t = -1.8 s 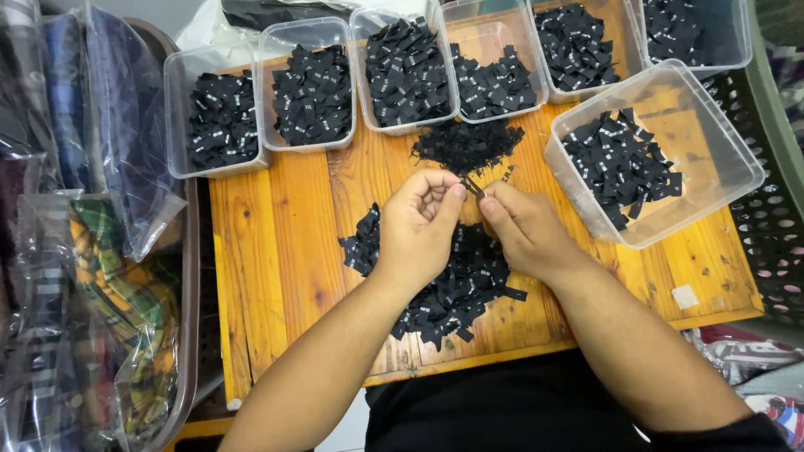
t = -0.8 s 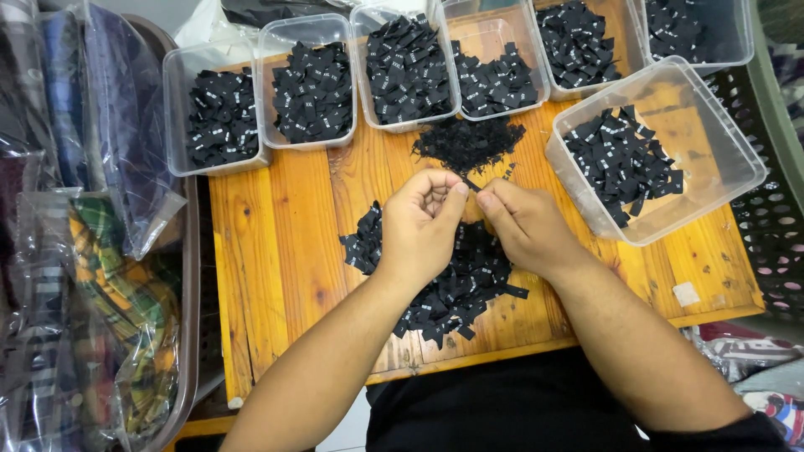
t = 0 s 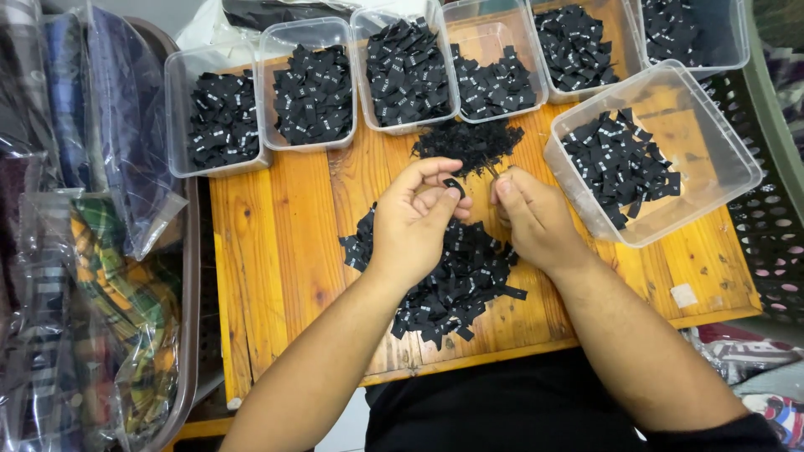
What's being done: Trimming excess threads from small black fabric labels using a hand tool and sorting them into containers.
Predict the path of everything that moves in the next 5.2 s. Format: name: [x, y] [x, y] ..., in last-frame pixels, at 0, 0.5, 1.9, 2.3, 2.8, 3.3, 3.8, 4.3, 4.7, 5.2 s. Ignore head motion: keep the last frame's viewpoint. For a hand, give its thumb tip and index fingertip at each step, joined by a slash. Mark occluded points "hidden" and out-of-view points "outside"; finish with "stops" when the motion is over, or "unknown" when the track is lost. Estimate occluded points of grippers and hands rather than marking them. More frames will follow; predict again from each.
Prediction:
black thread snips: [495, 177] [487, 179] [474, 190] [472, 188] [518, 183] [522, 190] [619, 184] [628, 162] [496, 205] [474, 204]
small black fabric label: [455, 186] [459, 185] [462, 182] [460, 181] [470, 186] [482, 198] hidden hidden hidden hidden
small black fabric label: hidden hidden hidden hidden hidden hidden hidden hidden [420, 213] [448, 211]
left hand: [450, 191]/[457, 163] [456, 192]/[449, 184] [461, 187]/[463, 179] [460, 185]/[463, 179] [460, 191]/[467, 173] [475, 208]/[478, 185] [439, 192]/[444, 170] [388, 203]/[397, 195] [403, 208]/[408, 201] [439, 214]/[450, 205]
right hand: [509, 176]/[491, 202] [499, 185]/[482, 210] [483, 194]/[476, 217] [480, 192]/[477, 217] [497, 178]/[487, 175] [494, 195]/[496, 192] [580, 176]/[602, 170] [629, 180]/[640, 146] [478, 213]/[470, 199] [452, 213]/[460, 234]

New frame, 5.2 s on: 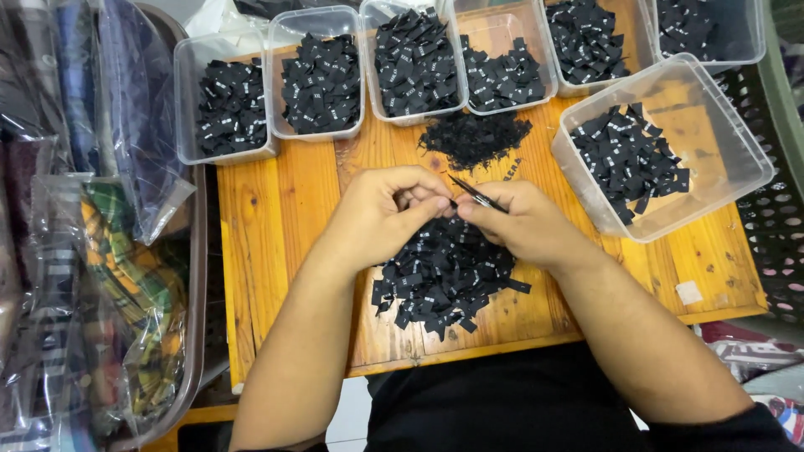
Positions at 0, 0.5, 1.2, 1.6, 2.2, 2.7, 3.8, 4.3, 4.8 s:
black thread snips: [480, 197] [494, 187] [500, 184] [508, 180] [511, 182] [475, 183] [473, 186] [470, 180] [468, 178]
small black fabric label: [454, 203] [465, 195] [462, 172] [469, 181] [471, 180] [462, 176] [459, 176] stops
left hand: [446, 205]/[456, 197] [460, 189]/[465, 180] [458, 177]/[455, 165] [463, 189]/[466, 174] [465, 181]/[468, 167] [457, 178]/[461, 171] [457, 180]/[461, 173] [452, 176]/[458, 171] [452, 174]/[457, 170]
right hand: [458, 205]/[465, 227] [469, 206]/[473, 215] [471, 182]/[468, 179] [480, 184]/[481, 177] [481, 180]/[478, 177] [482, 193]/[475, 213] [483, 194]/[480, 218] [480, 192]/[480, 211] [480, 188]/[483, 208]

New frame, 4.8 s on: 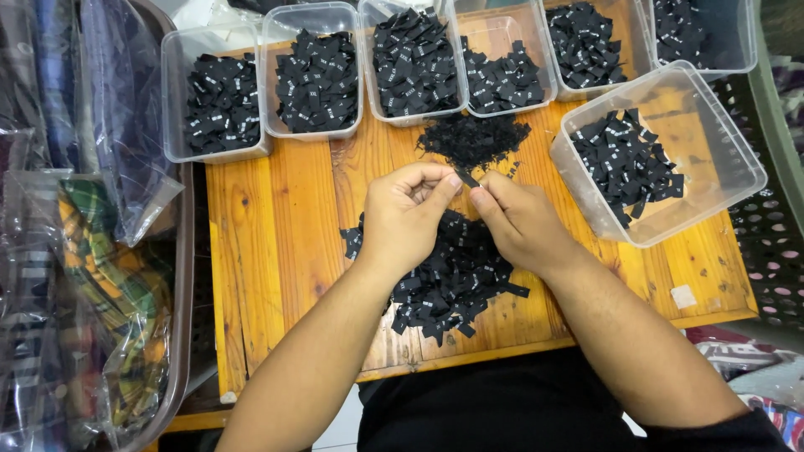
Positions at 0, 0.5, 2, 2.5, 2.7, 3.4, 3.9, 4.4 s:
black thread snips: [469, 180] [470, 176] [532, 173] [527, 173] [522, 179] [491, 177] [476, 189] [475, 189]
small black fabric label: [457, 173] [460, 171] [465, 183] [477, 184] [473, 189] [463, 177] stops
left hand: [454, 175]/[459, 171] [454, 171]/[459, 168] [455, 178]/[452, 167] [469, 189]/[462, 181] [472, 192]/[471, 165] [457, 182]/[461, 177] [463, 186]/[467, 181] [464, 187]/[470, 185]
right hand: [481, 190]/[483, 211] [481, 181]/[480, 204] [494, 182]/[494, 167] [489, 183]/[490, 175] [489, 187]/[489, 182] [502, 182]/[473, 204] [485, 199]/[482, 224] [483, 198]/[482, 226]

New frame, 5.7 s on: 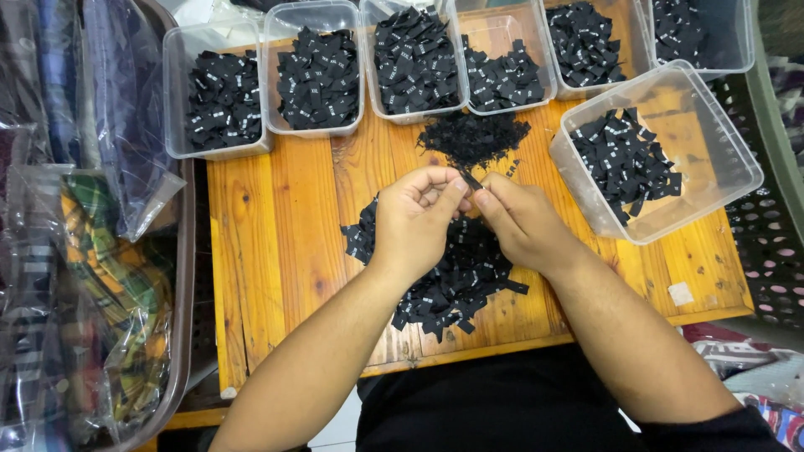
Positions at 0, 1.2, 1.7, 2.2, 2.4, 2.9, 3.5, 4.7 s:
black thread snips: [472, 182] [497, 178] [504, 175] [508, 179] [519, 173] [521, 162] [532, 162] [529, 166]
small black fabric label: [462, 175] hidden hidden [469, 187] [477, 183] hidden hidden [494, 167]
left hand: [459, 180]/[464, 178] [446, 198]/[490, 167] [433, 182]/[451, 122] [465, 195]/[464, 137] [463, 191]/[467, 139] [444, 191]/[444, 196] [452, 203]/[464, 188] [449, 211]/[461, 200]
right hand: [482, 189]/[484, 219] [479, 177]/[487, 182] [487, 173]/[497, 177] [479, 183]/[480, 179] [492, 178]/[490, 180] [503, 167]/[503, 169] [519, 163]/[515, 165] [514, 168]/[513, 170]

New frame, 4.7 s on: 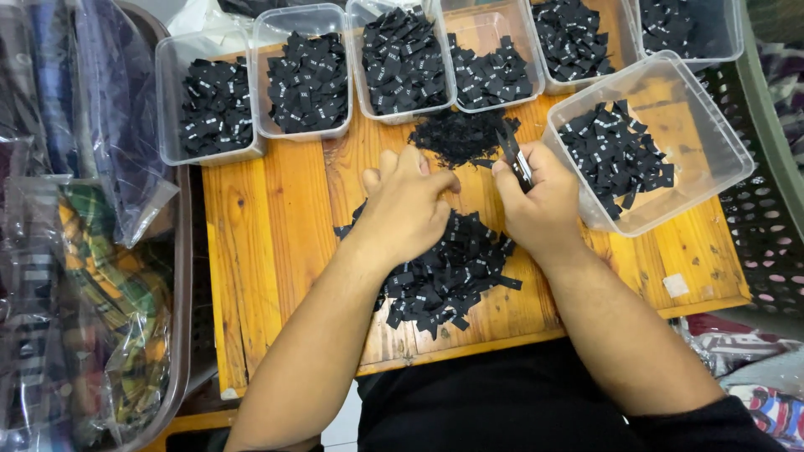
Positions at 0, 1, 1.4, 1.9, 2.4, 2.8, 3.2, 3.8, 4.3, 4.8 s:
black thread snips: [518, 159] [533, 158] [616, 163] [634, 131] [512, 177] [498, 182] [490, 183] [514, 157] [521, 156] [512, 167]
small black fabric label: hidden hidden hidden hidden hidden [423, 203] [424, 195] [477, 155] [473, 157] [469, 159]
left hand: [440, 207]/[452, 196] [452, 192]/[465, 165] [430, 174]/[431, 161] [417, 179]/[441, 154] [410, 176]/[426, 165] [409, 194]/[408, 185] [414, 193]/[419, 172] [468, 153]/[465, 138] [443, 171]/[452, 172] [460, 171]/[459, 168]
right hand: [503, 162]/[501, 164] [516, 158]/[514, 159] [583, 145]/[593, 163] [630, 148]/[626, 129] [504, 173]/[479, 171] [484, 178]/[475, 179] [474, 184]/[467, 182] [490, 153]/[489, 154] [499, 151]/[497, 155] [485, 153]/[483, 154]

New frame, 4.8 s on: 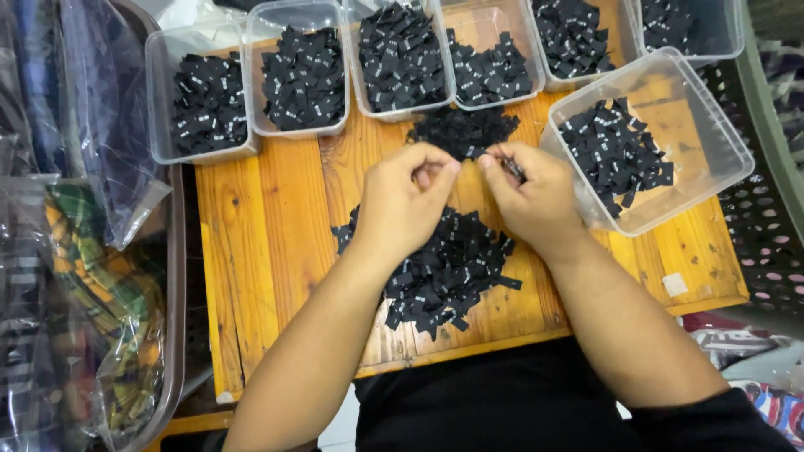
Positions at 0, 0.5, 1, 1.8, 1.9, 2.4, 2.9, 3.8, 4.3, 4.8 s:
black thread snips: [511, 167] [473, 193] [516, 162] [512, 153] [511, 158] [513, 159] [480, 169] [466, 180] stops
small black fabric label: [469, 159] [460, 169] [459, 170] [465, 174] [466, 175] [464, 166] [449, 163] [453, 175] stops
left hand: [459, 171]/[458, 169] [462, 168]/[451, 156] [454, 180]/[453, 152] [456, 183]/[460, 152] [456, 183]/[459, 151] [464, 175]/[465, 166] [448, 165]/[451, 158] [452, 182]/[458, 175] stops
right hand: [485, 153]/[482, 154] [470, 183]/[458, 175] [479, 166]/[477, 157] [481, 161]/[480, 156] [473, 170]/[477, 163] [471, 165]/[476, 159] [493, 167]/[464, 185] [474, 184]/[471, 202] stops

